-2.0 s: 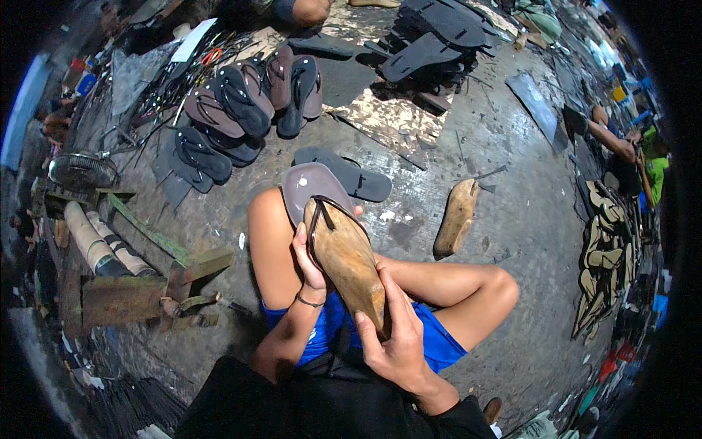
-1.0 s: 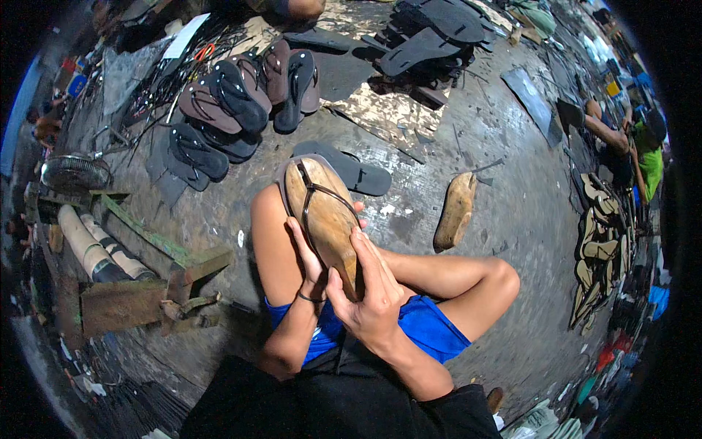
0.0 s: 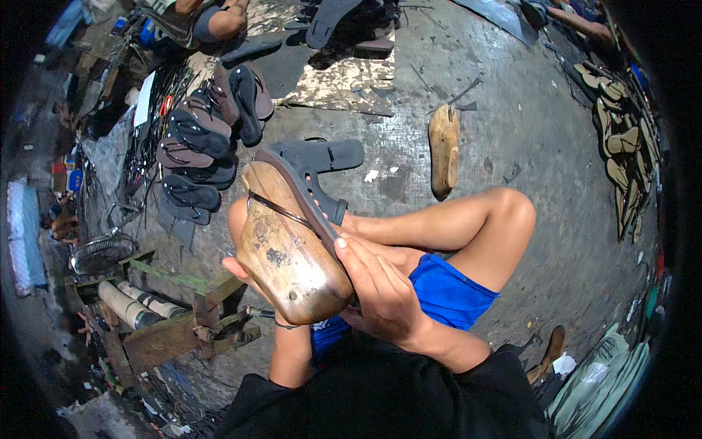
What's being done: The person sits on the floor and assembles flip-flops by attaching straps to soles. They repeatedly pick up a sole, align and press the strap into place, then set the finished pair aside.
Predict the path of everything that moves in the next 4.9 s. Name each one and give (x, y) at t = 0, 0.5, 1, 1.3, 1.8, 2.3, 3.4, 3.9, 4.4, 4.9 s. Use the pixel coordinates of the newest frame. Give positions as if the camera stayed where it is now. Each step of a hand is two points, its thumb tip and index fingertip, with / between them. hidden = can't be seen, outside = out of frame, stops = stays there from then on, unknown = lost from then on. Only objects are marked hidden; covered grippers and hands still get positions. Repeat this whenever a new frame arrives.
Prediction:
brown flip-flop: (307, 214) (294, 237) (307, 244) (331, 235) (332, 201) (378, 163) (278, 189) (328, 188) (344, 194) (347, 194)
wooden shoe last: (287, 250) (269, 265) (277, 276) (298, 267) (316, 231) (415, 189) (391, 163) (403, 145) stops
left hand: (215, 266)/(270, 199) (218, 269)/(291, 218) (218, 296)/(287, 228) (240, 295)/(293, 228) (333, 272)/(313, 214) (269, 196)/(307, 173) (214, 181)/(269, 134) (270, 155)/(318, 139) (286, 150)/(332, 148) (283, 148)/(337, 155)
right hand: (340, 296)/(343, 240) (342, 333)/(327, 262) (338, 291)/(332, 275) (356, 282)/(351, 277) (382, 243)/(377, 230) (431, 191)/(405, 179) (404, 180)/(413, 162) (370, 212)/(355, 203) (379, 251)/(352, 234) (386, 244)/(355, 231)

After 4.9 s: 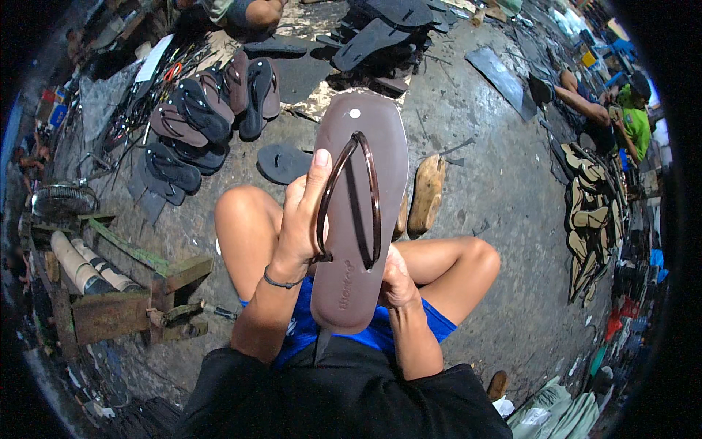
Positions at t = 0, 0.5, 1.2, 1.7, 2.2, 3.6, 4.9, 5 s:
brown flip-flop: (355, 211) (340, 194) (362, 192) (362, 192) (363, 190) (368, 183) (370, 183) (364, 182)
left hand: (314, 152)/(357, 173) (302, 146)/(346, 154) (342, 235)/(359, 219) (342, 239)/(360, 219) (333, 235)/(357, 219) (347, 198)/(356, 183) (369, 244)/(367, 221) (365, 243)/(362, 219)
right hand: (379, 263)/(346, 247) (374, 243)/(381, 202) (384, 224)/(385, 195) (377, 227)/(384, 197) (378, 225)/(384, 196) (394, 205)/(403, 185) (378, 220)/(405, 195) (373, 223)/(394, 199)

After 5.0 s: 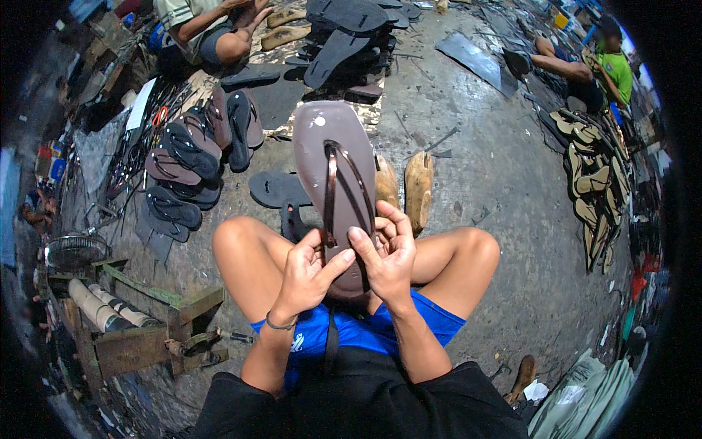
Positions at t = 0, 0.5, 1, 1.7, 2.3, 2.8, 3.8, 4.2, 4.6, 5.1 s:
brown flip-flop: (339, 195) (333, 185) (390, 338) (390, 341) (376, 321) (346, 226) (338, 196) (345, 185) (308, 136) (275, 112)
left hand: (349, 253)/(345, 230) (336, 264)/(333, 245) (321, 280)/(338, 267) (328, 277)/(345, 264) (343, 263)/(353, 252) (343, 276)/(348, 249) (321, 204)/(329, 209) (339, 224)/(333, 209) (305, 148)/(302, 158) (299, 146)/(285, 131)
right hand: (353, 233)/(373, 206) (355, 264)/(359, 240) (365, 285)/(357, 259) (372, 280)/(361, 261) (375, 257)/(373, 244) (365, 196)/(375, 149) (351, 202)/(358, 188) (349, 225)/(346, 226) (345, 181)/(345, 179) (329, 84)/(334, 92)

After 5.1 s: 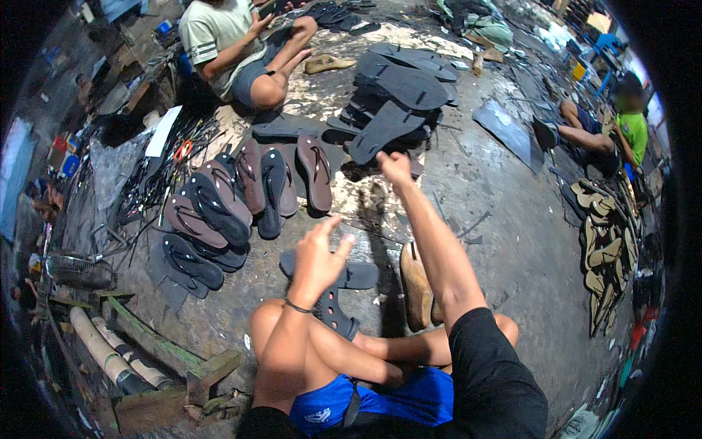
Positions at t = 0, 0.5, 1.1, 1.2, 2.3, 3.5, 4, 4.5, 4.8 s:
wooden shoe last: (415, 285) (415, 285) (415, 285) (415, 285) (417, 273) (336, 359) (361, 351) (340, 345) (354, 382)
black flip-flop: (384, 132) (382, 214) (386, 433) (387, 435) (385, 418) (330, 366) (366, 381) (356, 368) (385, 403)
left hand: (352, 238)/(337, 216) (400, 229)/(380, 197) (362, 414)/(379, 392) (361, 416)/(378, 394) (379, 417)/(395, 390) (304, 351)/(352, 335) (367, 379)/(361, 336) (341, 376)/(329, 334) (334, 422)/(346, 371)
right hand: (377, 153)/(381, 162) (371, 255)/(380, 252) (401, 421)/(392, 398) (401, 422)/(392, 400) (414, 296)/(429, 286) (349, 394)/(369, 368) (381, 379)/(393, 350) (361, 409)/(384, 368) (391, 402)/(373, 394)

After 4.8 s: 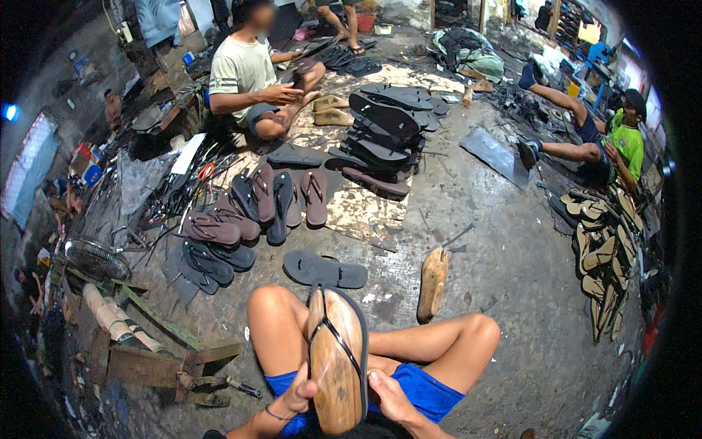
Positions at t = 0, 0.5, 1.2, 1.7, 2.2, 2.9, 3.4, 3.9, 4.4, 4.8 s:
wooden shoe last: (335, 360) (330, 367) (343, 333) (404, 397) (467, 384) (408, 393) (351, 375) (344, 306) (359, 321) (399, 282)
black flip-flop: (349, 346) (349, 355) (330, 323) (390, 387) (461, 365) (391, 370) (356, 324) (316, 296) (296, 277) (342, 308)
right hand: (368, 379)/(352, 375) (363, 399)/(345, 398) (356, 406)/(370, 343) (436, 405)/(410, 372) (488, 395)/(464, 365) (406, 405)/(390, 377) (330, 361)/(350, 324) (342, 344)/(354, 308) (374, 345)/(378, 318) (400, 286)/(413, 269)

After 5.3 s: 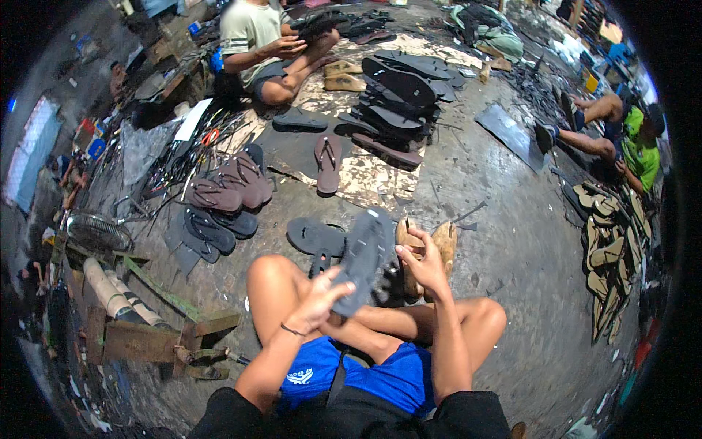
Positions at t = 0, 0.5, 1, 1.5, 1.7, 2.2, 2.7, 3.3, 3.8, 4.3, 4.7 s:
wooden shoe last: (443, 247) (443, 247) (443, 247) (443, 247) (443, 247) (443, 247) (443, 247) (443, 247) (441, 254) (393, 305) (339, 324)
black flip-flop: (363, 261) (292, 169) (292, 169) (292, 169) (292, 169) (292, 169) (292, 169) (292, 169) hidden hidden hidden
black flip-flop: (398, 81) (398, 81) (398, 81) (397, 82) (383, 83) (345, 203) (350, 334) (348, 334) (351, 344) (324, 286) (317, 319)
left hand: (352, 284)/(355, 268) (332, 206)/(323, 191) (378, 248)/(377, 228) (389, 243)/(389, 227) (387, 231)/(388, 216) (355, 234)/(366, 207) (328, 333)/(339, 317) (334, 336)/(342, 324) (350, 360)/(366, 342) (320, 285)/(334, 266) (295, 318)/(335, 305)
right hand: (400, 250)/(408, 235) (394, 260)/(403, 250) (408, 222)/(417, 216) (432, 106)/(452, 102) (413, 101)/(421, 104) (388, 231)/(391, 230) (366, 348)/(357, 316) (365, 341)/(368, 324) (435, 271)/(449, 262) (435, 331)/(413, 314) (354, 369)/(370, 332)

